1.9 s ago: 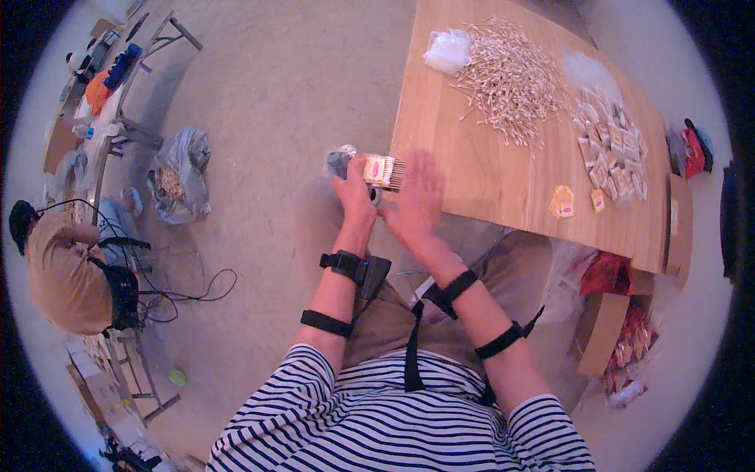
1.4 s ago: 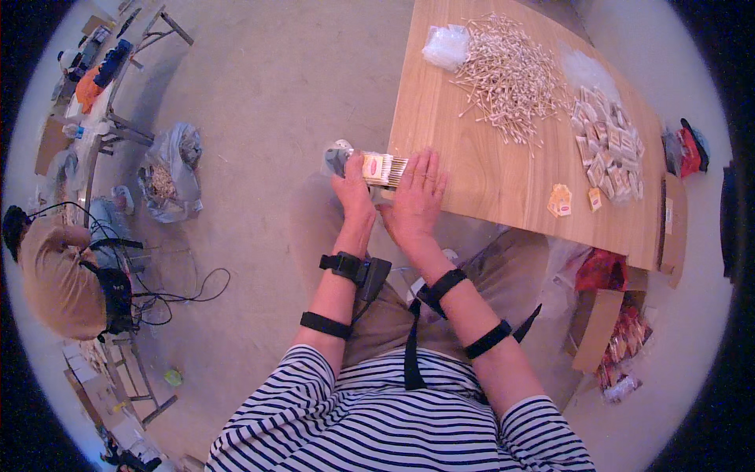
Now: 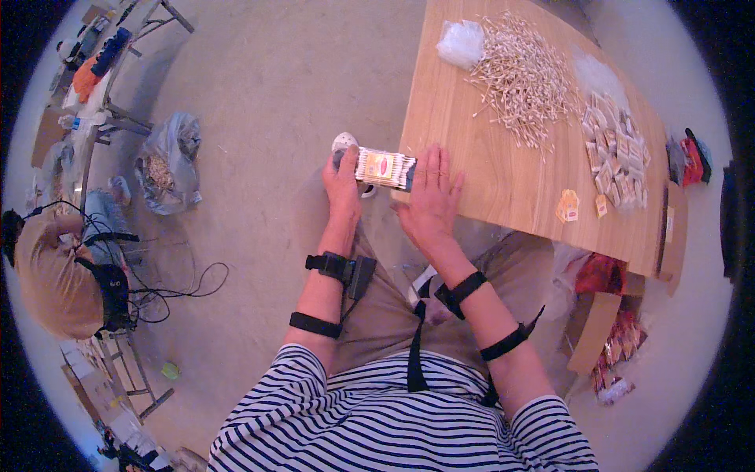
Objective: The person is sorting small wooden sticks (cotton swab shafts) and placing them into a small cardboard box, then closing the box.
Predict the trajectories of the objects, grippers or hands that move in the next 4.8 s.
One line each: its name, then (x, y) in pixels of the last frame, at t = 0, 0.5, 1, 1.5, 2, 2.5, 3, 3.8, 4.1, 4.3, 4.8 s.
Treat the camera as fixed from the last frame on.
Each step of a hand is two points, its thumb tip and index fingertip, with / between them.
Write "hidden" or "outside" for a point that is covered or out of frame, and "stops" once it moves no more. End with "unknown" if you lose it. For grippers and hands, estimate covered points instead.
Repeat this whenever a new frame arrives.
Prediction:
clear swab packet with orange label: (377, 166) (379, 167) (376, 167) (374, 167) (364, 165) (353, 169) (352, 163) (363, 162) (359, 163) (369, 162) (369, 163)
left hand: (351, 147)/(355, 149) (353, 147)/(355, 147) (348, 147)/(353, 148) (349, 147)/(354, 148) (344, 149)/(346, 150) (336, 156)/(344, 158) (328, 152)/(349, 152) (354, 154)/(359, 155) (359, 176)/(360, 159) (369, 187)/(372, 163) (370, 181)/(371, 162)
right hand: (398, 204)/(427, 153) (390, 203)/(412, 149) (393, 198)/(409, 156) (394, 199)/(405, 147) (390, 192)/(400, 158) (428, 131)/(451, 106) (443, 175)/(469, 144) (444, 188)/(468, 157) stops

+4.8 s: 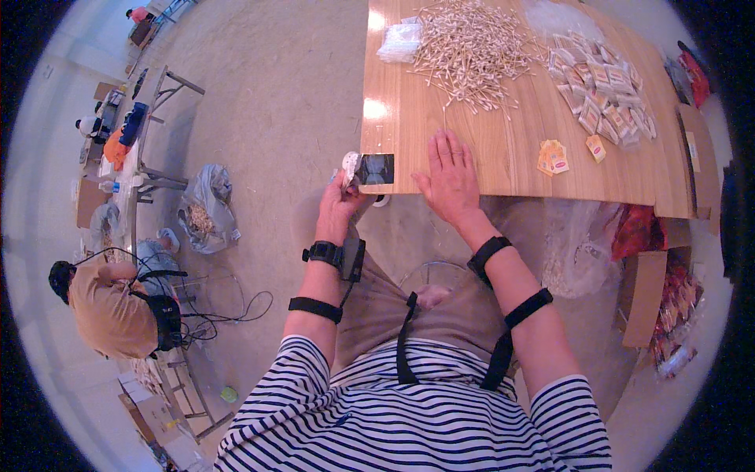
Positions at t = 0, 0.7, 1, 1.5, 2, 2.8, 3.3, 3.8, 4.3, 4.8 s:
left hand: (357, 186)/(356, 169) (381, 201)/(370, 195) (443, 201)/(432, 143) (450, 207)/(437, 149) stops
right hand: (417, 174)/(434, 139) (418, 190)/(424, 154) (443, 180)/(439, 158) (463, 112)/(471, 110) (452, 154)/(453, 150) (483, 116)/(486, 117) (485, 120)/(488, 118) (458, 145)/(456, 141) (455, 141)/(453, 137) (452, 137)/(453, 133)

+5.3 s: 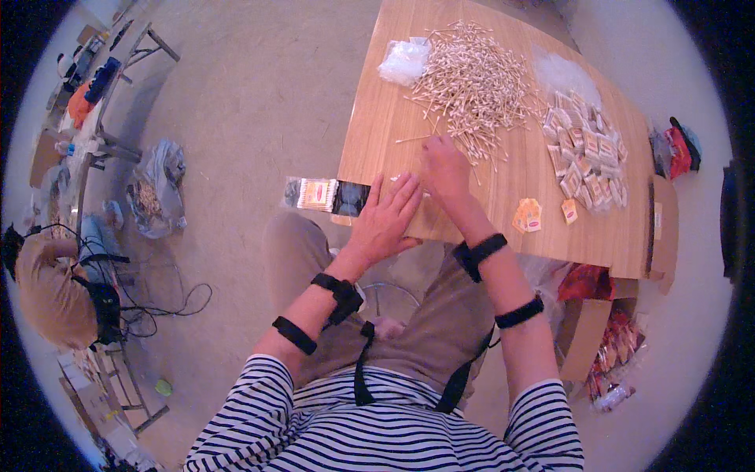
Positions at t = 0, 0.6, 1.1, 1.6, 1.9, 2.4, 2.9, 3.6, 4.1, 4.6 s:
right hand: (428, 158)/(427, 152) (438, 140)/(443, 136) (446, 149)/(449, 144) (432, 168)/(435, 158) (428, 174)/(430, 169) (438, 161)/(439, 159) (454, 168)/(454, 163) (445, 171)/(446, 166) (436, 149)/(439, 142) (465, 174)/(479, 169)

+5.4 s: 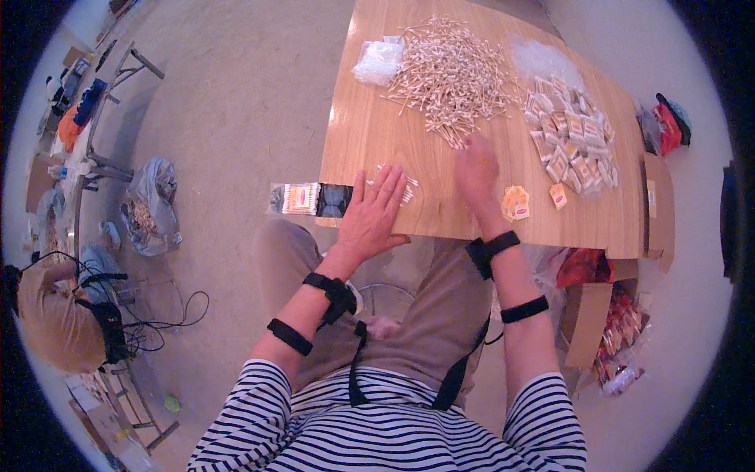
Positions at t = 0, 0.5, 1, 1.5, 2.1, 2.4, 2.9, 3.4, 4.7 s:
right hand: (458, 153)/(462, 146) (472, 179)/(476, 174) (427, 168)/(426, 162) (409, 174)/(409, 170) (466, 151)/(468, 152) (448, 165)/(449, 163) (433, 148)/(434, 143) (419, 188)/(458, 149) (393, 234)/(412, 174)

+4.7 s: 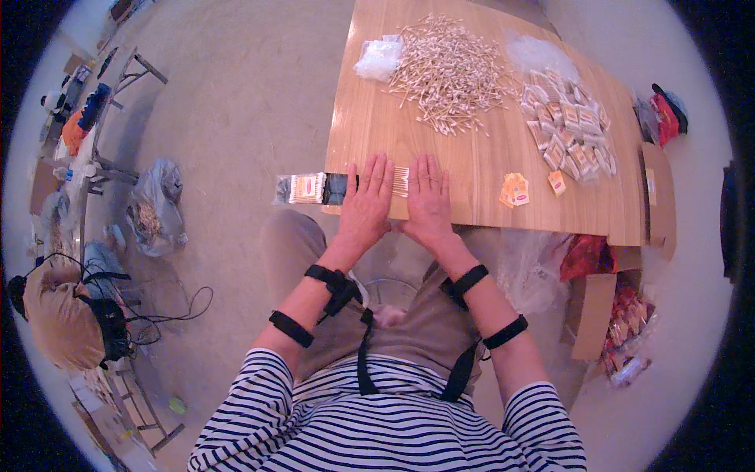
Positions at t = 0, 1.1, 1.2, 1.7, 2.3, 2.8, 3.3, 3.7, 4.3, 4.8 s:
row of wooden cotton swabs: (388, 181) (370, 177) (369, 178) (373, 180) (375, 181) (385, 183) (391, 184) stops
left hand: (389, 220)/(390, 164) (371, 220)/(369, 165) (373, 218)/(370, 162) (375, 222)/(372, 162) (371, 221)/(368, 164) (380, 215)/(383, 168) (385, 214)/(385, 172) (384, 223)/(379, 179) (297, 182)/(309, 186) (327, 209)/(313, 182)
right hand: (398, 224)/(415, 164) (388, 214)/(392, 166) (387, 214)/(392, 167) (391, 199)/(393, 164) (392, 206)/(394, 166) (389, 208)/(393, 164) (393, 210)/(397, 166) (396, 217)/(396, 169) (393, 223)/(400, 171) (393, 225)/(402, 173)

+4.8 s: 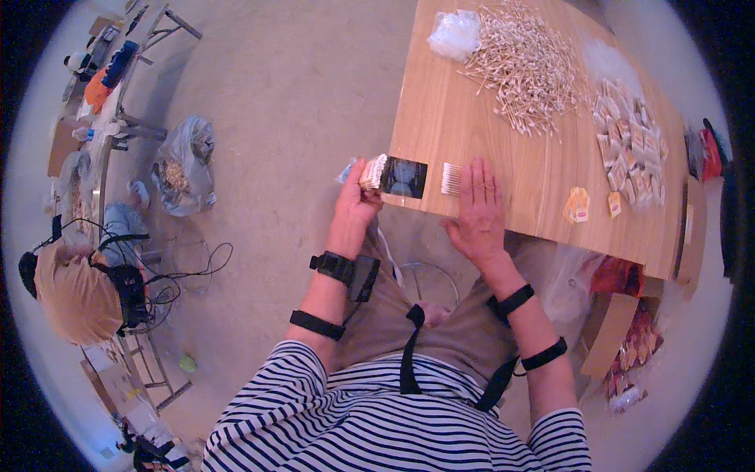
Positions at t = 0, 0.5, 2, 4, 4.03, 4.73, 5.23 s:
row of wooden cotton swabs: (461, 181) (424, 180) (399, 174) (370, 176) (370, 174) hidden hidden
left hand: (380, 192)/(366, 160) (361, 157)/(371, 162) (353, 151)/(354, 155) (339, 159)/(344, 160) (339, 157)/(344, 159) (339, 149)/(344, 151) (332, 155)/(348, 157)
right hand: (450, 220)/(469, 166) (411, 219)/(433, 163) (393, 211)/(423, 153) (386, 214)/(394, 160) (387, 212)/(395, 157) (386, 202)/(394, 147) (384, 201)/(393, 145)

